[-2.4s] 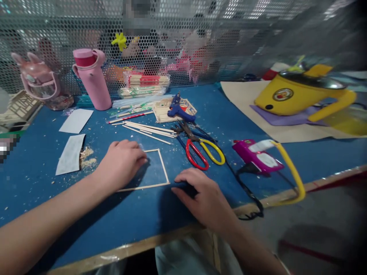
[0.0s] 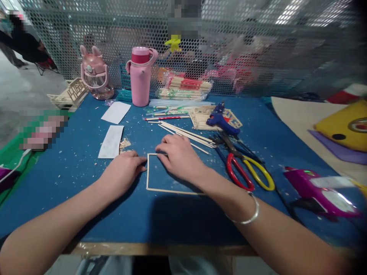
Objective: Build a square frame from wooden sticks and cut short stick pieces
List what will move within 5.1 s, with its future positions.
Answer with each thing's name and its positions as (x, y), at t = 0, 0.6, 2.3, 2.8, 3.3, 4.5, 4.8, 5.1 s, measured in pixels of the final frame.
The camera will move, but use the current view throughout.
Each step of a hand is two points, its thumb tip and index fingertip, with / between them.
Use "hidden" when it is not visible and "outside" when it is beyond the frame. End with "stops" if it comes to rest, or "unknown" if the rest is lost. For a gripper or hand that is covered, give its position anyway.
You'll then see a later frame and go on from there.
short wooden stick piece: (153, 122) (153, 122) (153, 122) (153, 122) hidden hidden (161, 141) (164, 143)

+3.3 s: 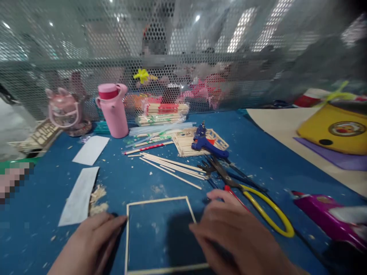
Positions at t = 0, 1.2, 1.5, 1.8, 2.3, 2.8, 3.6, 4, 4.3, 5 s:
rectangular wooden stick frame: (163, 233) (163, 233) (163, 233) (163, 233) (163, 233) (163, 233) (158, 231) (157, 230) (160, 226) (157, 230)
gray-white sandpaper strip: (79, 196) (79, 196) (79, 192) (79, 192) (64, 182) (58, 187) stops
left hand: (116, 234)/(127, 221) (53, 172)/(61, 161) (86, 186)/(69, 201) (77, 184)/(67, 196) (52, 173)/(48, 180) (131, 179)/(132, 174) outside/(130, 200) (119, 268)/(122, 196) (118, 262)/(122, 194) (115, 226)/(107, 240)
right hand: (202, 228)/(194, 235) (163, 163)/(163, 165) (143, 179)/(142, 181) (149, 181)/(150, 175) (183, 167)/(180, 173) (179, 176)/(176, 178) (210, 273)/(186, 204) (209, 270)/(184, 188) (207, 262)/(186, 187) outside/(142, 264)

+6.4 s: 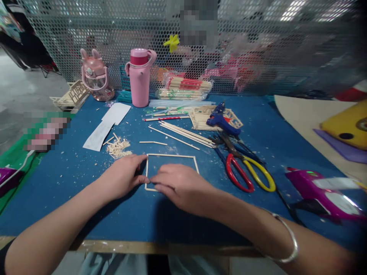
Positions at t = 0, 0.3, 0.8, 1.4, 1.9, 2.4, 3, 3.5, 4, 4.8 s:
left hand: (148, 178)/(149, 160) (150, 179)/(149, 162) (149, 178)/(149, 162) (150, 179)/(149, 164) (149, 178)/(149, 162) (197, 205)/(191, 170) (199, 203)/(188, 174) (198, 202)/(190, 173) stops
right hand: (155, 184)/(152, 184) (159, 156)/(156, 158) (160, 157)/(153, 158) (160, 158)/(153, 158) (210, 186)/(201, 159) (211, 208)/(201, 174) (207, 209)/(202, 186) (205, 206)/(198, 179) (204, 205)/(198, 177) (206, 201)/(199, 177)

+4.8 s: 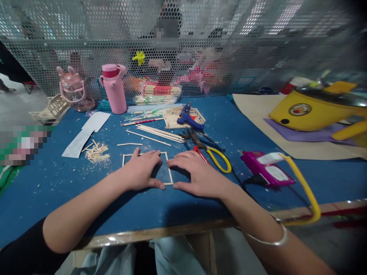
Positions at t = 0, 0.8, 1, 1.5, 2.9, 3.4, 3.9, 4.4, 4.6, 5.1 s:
right hand: (173, 187)/(167, 168) (173, 185)/(166, 165) (173, 184)/(166, 167) (173, 183)/(165, 166) (133, 153)/(135, 157) stops

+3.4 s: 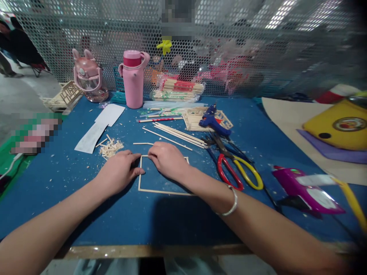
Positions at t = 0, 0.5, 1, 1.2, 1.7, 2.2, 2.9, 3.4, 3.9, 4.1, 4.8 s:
left hand: (144, 169)/(142, 159) (144, 169)/(140, 164) (144, 169)/(142, 163) (144, 170)/(142, 164) (144, 170)/(141, 165) (144, 168)/(142, 164) (140, 179)/(141, 165) (143, 167)/(141, 159) (142, 168)/(142, 161) (143, 168)/(142, 162) (139, 162)/(140, 159)
right hand: (150, 154)/(151, 159) (149, 154)/(149, 159) (151, 154)/(151, 159) (151, 154)/(151, 160) (150, 155)/(151, 159) (150, 155)/(150, 159) (150, 190)/(150, 194) (149, 155)/(149, 157) (150, 154)/(151, 159) (151, 155)/(151, 160) (179, 134)/(171, 132)

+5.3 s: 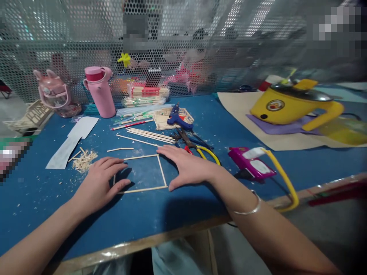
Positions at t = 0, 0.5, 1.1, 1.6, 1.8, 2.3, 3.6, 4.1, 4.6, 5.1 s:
left hand: (130, 180)/(129, 168) (110, 162)/(113, 153) (118, 162)/(122, 156) (150, 154)/(152, 158) (150, 154)/(152, 159) (145, 149)/(147, 149) (107, 162)/(111, 161) (109, 163)/(113, 161) (109, 162)/(112, 160) (112, 176)/(115, 170)
right hand: (169, 191)/(156, 151) (166, 189)/(156, 154) (167, 189)/(156, 153) (168, 193)/(156, 152) (171, 195)/(158, 152) (178, 135)/(183, 140) (175, 134)/(175, 142) (185, 130)/(182, 139) (181, 135)/(175, 136) (161, 161)/(165, 165)

